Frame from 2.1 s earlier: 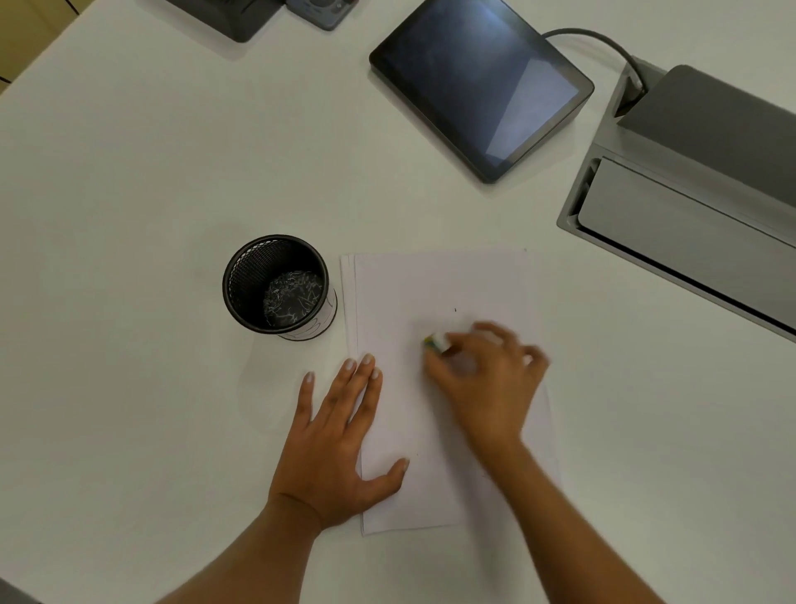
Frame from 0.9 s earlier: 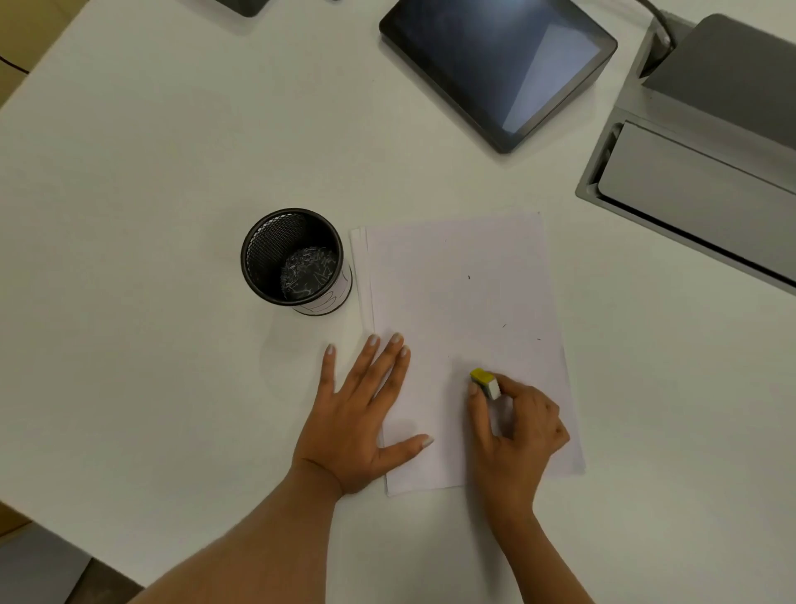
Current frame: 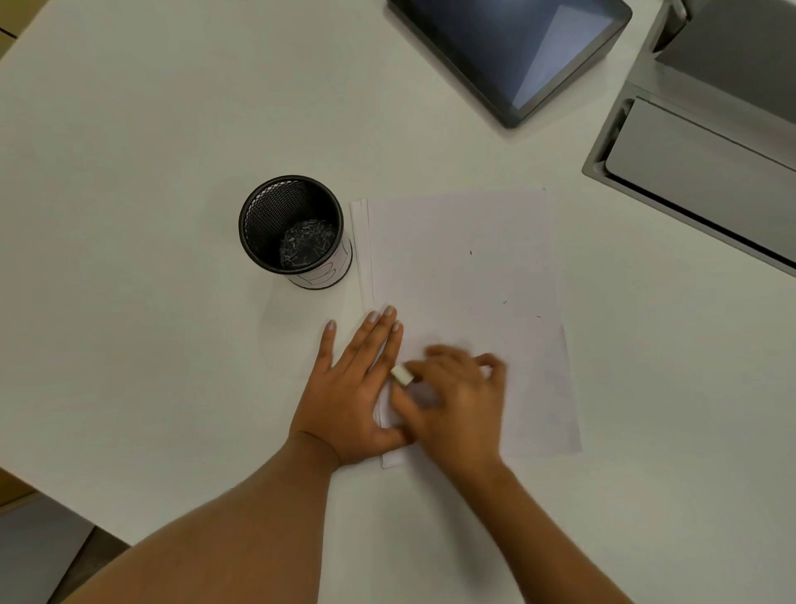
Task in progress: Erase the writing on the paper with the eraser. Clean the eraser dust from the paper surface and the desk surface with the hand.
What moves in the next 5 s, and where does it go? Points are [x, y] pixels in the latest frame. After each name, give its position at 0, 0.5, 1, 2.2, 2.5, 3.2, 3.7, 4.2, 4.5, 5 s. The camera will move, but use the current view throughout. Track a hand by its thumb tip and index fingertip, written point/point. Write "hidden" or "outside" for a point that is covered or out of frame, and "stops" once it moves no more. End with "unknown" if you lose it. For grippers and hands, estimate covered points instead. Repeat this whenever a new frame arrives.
small eraser with yellow and blue sleeve: [402, 374] [424, 398] [425, 419] [455, 429] [558, 356] [609, 340] [635, 346] stops
left hand: [418, 410]/[395, 323] [420, 410]/[394, 322] [428, 426]/[394, 321] [429, 426]/[393, 322] [429, 424]/[393, 322] [428, 424]/[394, 323] [428, 426]/[394, 325] [425, 413]/[395, 324] [403, 379]/[395, 321] [398, 379]/[394, 323]
right hand: [407, 372]/[415, 371] [426, 394]/[436, 395] [442, 405]/[454, 405] [474, 417]/[483, 418] [552, 359]/[558, 358] [601, 333]/[630, 342] [635, 337]/[641, 339] [568, 321]/[593, 290] [459, 273]/[472, 212] [468, 353]/[461, 279]

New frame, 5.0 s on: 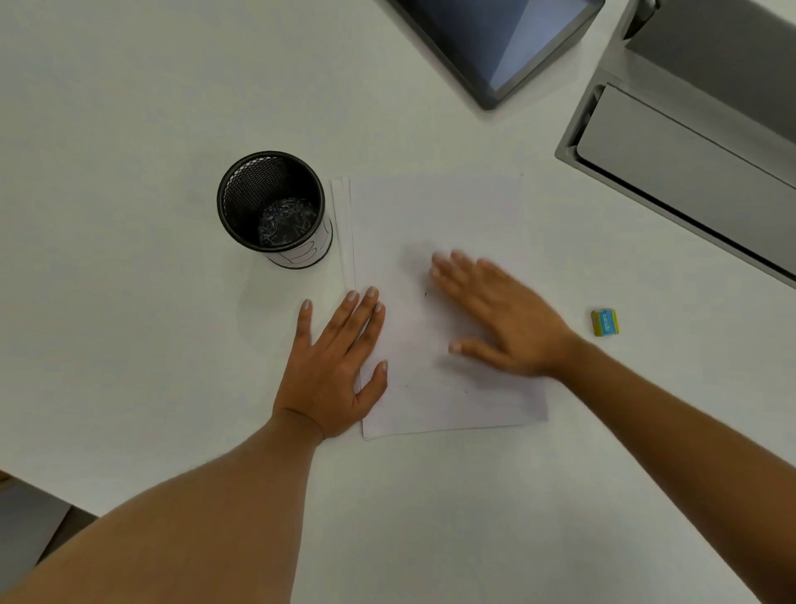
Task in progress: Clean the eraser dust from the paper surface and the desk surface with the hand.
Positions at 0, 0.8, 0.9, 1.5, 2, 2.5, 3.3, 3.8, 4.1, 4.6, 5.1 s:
left hand: [379, 356]/[375, 302] [379, 357]/[375, 302] [379, 357]/[375, 303] [377, 356]/[375, 302] [373, 353]/[374, 301] [369, 352]/[373, 300] [366, 349]/[374, 299] [370, 350]/[378, 301] [373, 350]/[376, 300] [358, 405]/[366, 357] [356, 402]/[366, 352]
right hand: [446, 329]/[440, 259] [416, 249]/[416, 179] [408, 276]/[407, 204] [438, 311]/[436, 248] [436, 464]/[416, 401] [414, 498]/[388, 433] [458, 374]/[465, 321] [437, 402]/[447, 340] [403, 494]/[399, 420] [448, 414]/[466, 354] [421, 503]/[418, 430]

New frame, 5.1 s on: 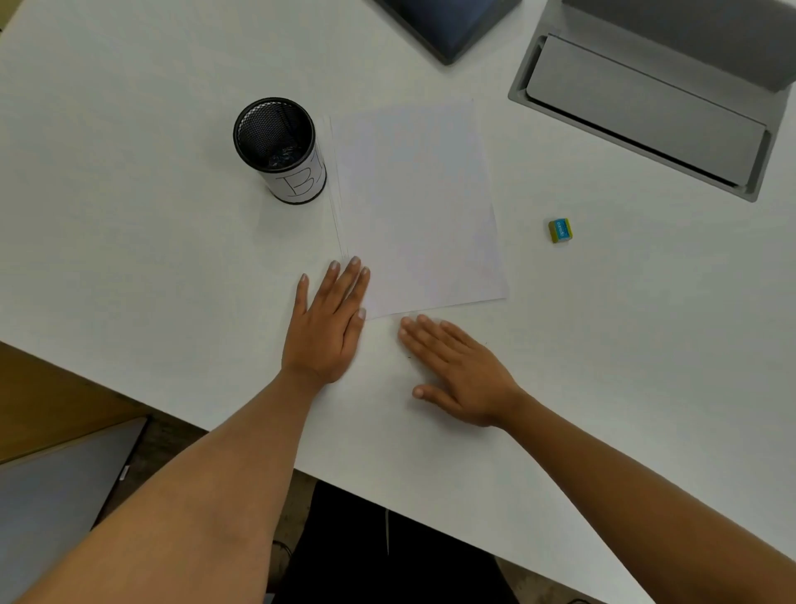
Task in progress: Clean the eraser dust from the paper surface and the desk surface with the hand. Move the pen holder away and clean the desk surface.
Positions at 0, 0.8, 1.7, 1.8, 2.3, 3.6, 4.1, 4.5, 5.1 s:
black mesh pen holder with white label: [280, 149] [280, 149] [280, 149] [280, 149] [280, 149] [280, 149] [280, 149] [280, 148] [283, 185]
left hand: [356, 308]/[361, 269] [358, 309]/[360, 276] [357, 308]/[360, 275] [357, 309]/[360, 276] [358, 309]/[360, 275] [356, 306]/[342, 261] [330, 204]/[222, 176] [320, 165]/[227, 139] [323, 213]/[266, 178]
right hand: [414, 382]/[408, 327] [475, 342]/[494, 310] [450, 373]/[453, 323] [471, 357]/[486, 309] [449, 364]/[467, 320] [364, 395]/[379, 341] [367, 399]/[400, 351] [397, 387]/[437, 346] [407, 359]/[462, 326]

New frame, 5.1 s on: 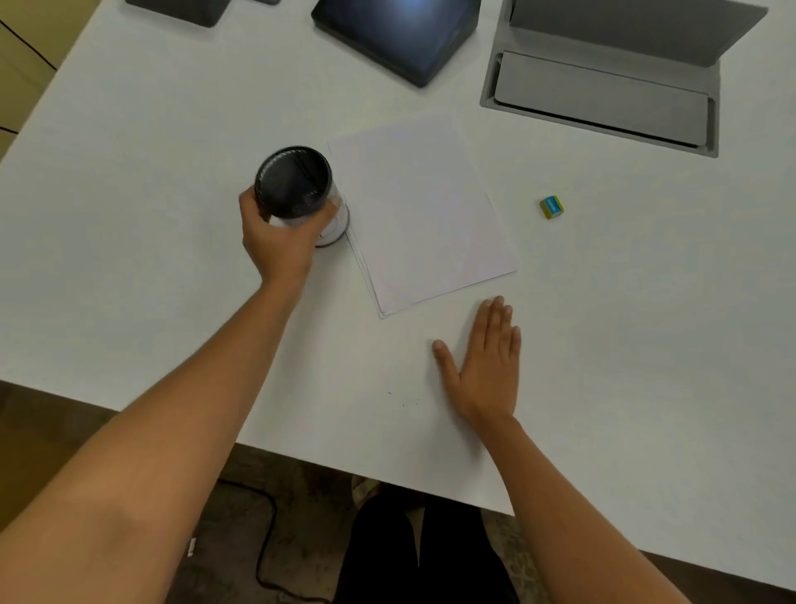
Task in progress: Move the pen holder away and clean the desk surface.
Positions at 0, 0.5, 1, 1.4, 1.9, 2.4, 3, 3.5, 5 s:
black mesh pen holder with white label: [301, 194] [317, 456] [341, 576] [351, 516] [340, 512] [358, 493] [337, 504] [352, 499] [346, 494]
left hand: [340, 213]/[283, 194] [361, 496]/[291, 421] outside/[340, 530] [378, 552]/[342, 503] [365, 501]/[350, 465] [386, 524]/[348, 480] [371, 519]/[340, 485] [381, 532]/[342, 488] [377, 524]/[338, 475]
right hand: [434, 345]/[480, 306] [421, 352]/[451, 308] [335, 460]/[345, 385] [380, 401]/[407, 347] [328, 549]/[328, 466] [450, 376]/[485, 339] [331, 533]/[329, 458] [471, 353]/[510, 319] [398, 387]/[441, 335]

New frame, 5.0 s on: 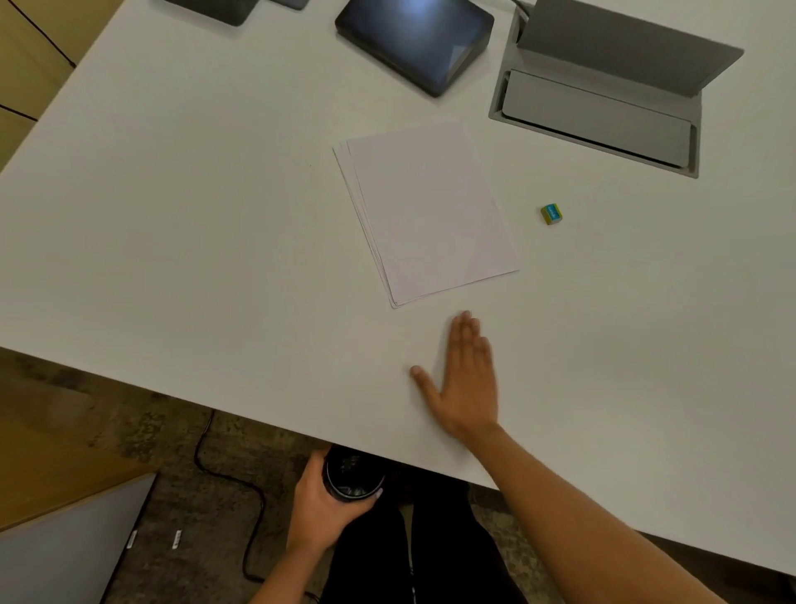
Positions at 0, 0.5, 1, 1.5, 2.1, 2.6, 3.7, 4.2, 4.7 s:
black mesh pen holder with white label: [354, 472] [319, 478] [322, 483] [348, 469] [344, 469] [332, 477] [348, 473] [306, 487] [248, 508]
left hand: [383, 501]/[346, 455] [365, 471]/[333, 436] [352, 474]/[337, 447] [380, 498]/[342, 449] [379, 493]/[346, 431] [372, 487]/[346, 454] [377, 501]/[341, 465] [338, 477]/[327, 457] [305, 534]/[244, 485]
right hand: [408, 372]/[449, 326] [321, 505]/[317, 437] [317, 506]/[316, 443] [529, 306]/[573, 297] [346, 472]/[349, 407] [345, 519]/[334, 443] [349, 430]/[343, 381] [307, 526]/[296, 466] [378, 350]/[391, 303]

